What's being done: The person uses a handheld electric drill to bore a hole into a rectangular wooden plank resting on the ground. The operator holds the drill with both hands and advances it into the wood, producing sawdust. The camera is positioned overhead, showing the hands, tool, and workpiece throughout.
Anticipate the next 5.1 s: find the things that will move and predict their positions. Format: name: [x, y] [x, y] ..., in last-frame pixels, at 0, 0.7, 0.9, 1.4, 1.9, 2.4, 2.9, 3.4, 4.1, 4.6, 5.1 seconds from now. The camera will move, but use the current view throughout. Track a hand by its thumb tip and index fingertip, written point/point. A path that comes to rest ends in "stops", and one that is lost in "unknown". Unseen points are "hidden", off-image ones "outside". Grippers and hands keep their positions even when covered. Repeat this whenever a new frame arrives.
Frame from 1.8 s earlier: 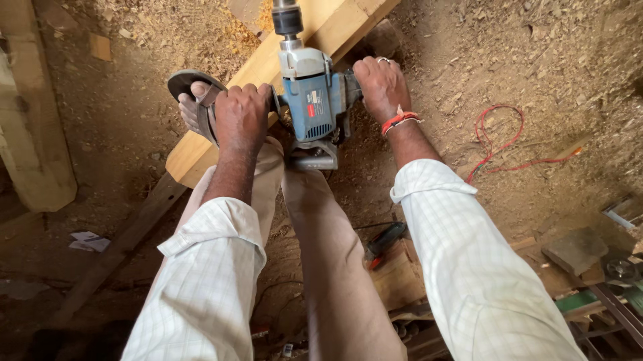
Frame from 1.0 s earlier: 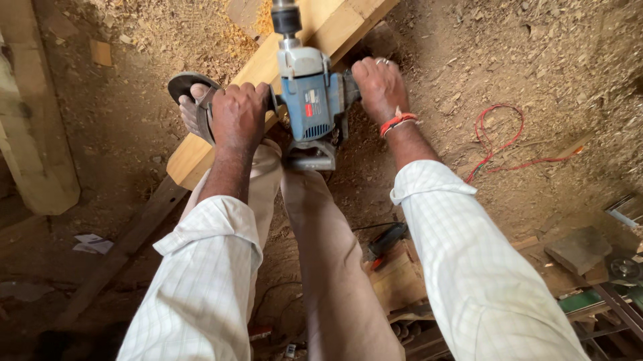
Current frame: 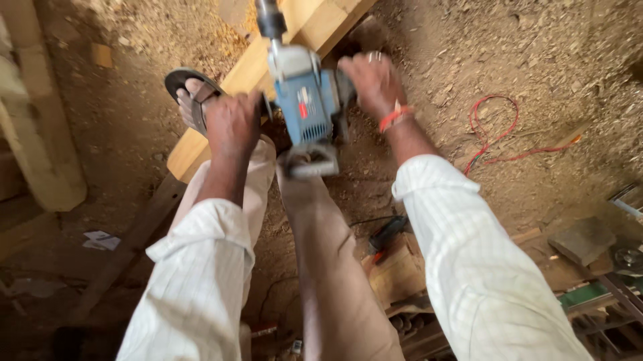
blue electric drill: [302, 101] [328, 191] [323, 185] [326, 197] [325, 204] [315, 189] [317, 154] [309, 117] [305, 124] [304, 125] [299, 118]
left hand: [251, 101]/[252, 99] [278, 197]/[273, 196] [277, 200]/[270, 191] [271, 199]/[275, 151] [265, 193]/[280, 155] [263, 193]/[266, 159] [263, 172]/[264, 165] [253, 139]/[249, 122] [253, 117]/[249, 109] [255, 116]/[248, 110] [259, 135]/[245, 107]
right hand: [366, 79]/[344, 64] [369, 187]/[375, 183] [376, 186]/[378, 175] [367, 197]/[370, 188] [374, 195]/[368, 182] [362, 189]/[357, 177] [367, 165]/[374, 158] [366, 134]/[369, 118] [367, 138]/[376, 134] [360, 142]/[370, 134] [368, 131]/[373, 124]

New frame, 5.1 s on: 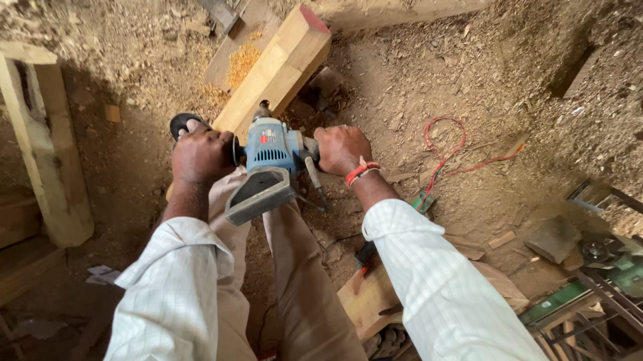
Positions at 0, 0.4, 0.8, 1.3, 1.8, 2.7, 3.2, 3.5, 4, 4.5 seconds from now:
left hand: [239, 159]/[227, 138] [232, 152]/[227, 145] [236, 149]/[230, 145] [231, 147]/[228, 140] [237, 151]/[232, 138] [232, 148]/[235, 135] [243, 151]/[233, 137] stops
right hand: [321, 150]/[325, 144] [318, 154]/[326, 148] [315, 161]/[325, 153] [317, 154]/[327, 153] [327, 146]/[330, 144] [322, 153]/[327, 148] [321, 152]/[330, 149] [321, 155]/[330, 148] [324, 151]/[331, 147] [318, 156]/[329, 148]

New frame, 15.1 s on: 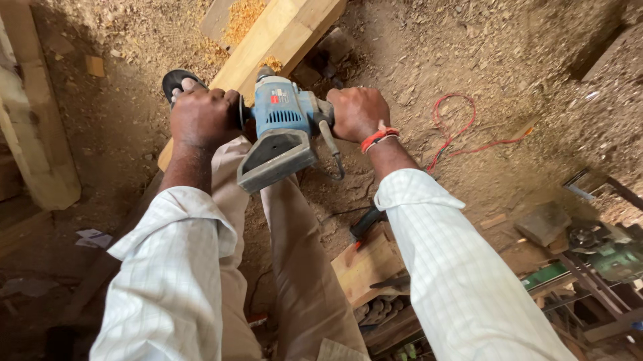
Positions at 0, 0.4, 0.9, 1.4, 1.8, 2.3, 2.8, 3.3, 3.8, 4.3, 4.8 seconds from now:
left hand: [250, 123]/[229, 99] [228, 103]/[234, 97] [242, 119]/[231, 99] [247, 116]/[228, 102] [250, 117]/[225, 105] [240, 119]/[228, 98] [236, 108]/[231, 103] [236, 121]/[231, 97] [242, 116]/[234, 102] [240, 125]/[231, 100] [242, 128]/[230, 103]

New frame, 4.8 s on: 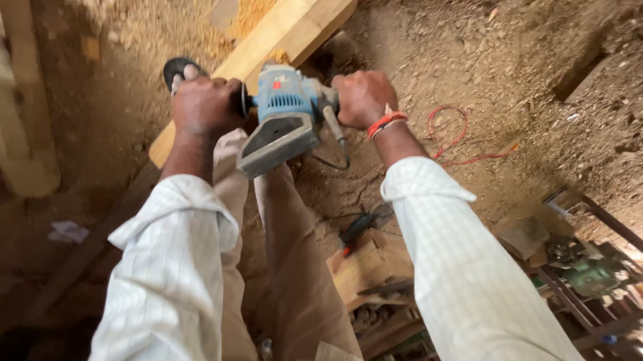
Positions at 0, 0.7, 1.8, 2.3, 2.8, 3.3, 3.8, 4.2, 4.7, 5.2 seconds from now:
left hand: [245, 117]/[234, 91] [240, 104]/[228, 97] [246, 106]/[227, 80] [242, 110]/[233, 78] [242, 108]/[236, 77] [242, 107]/[232, 75] [238, 113]/[231, 77] [240, 113]/[224, 85] [238, 105]/[232, 82] [234, 91]/[229, 80]
right hand: [336, 104]/[346, 96] [326, 125]/[330, 116] [327, 109]/[337, 105] stops

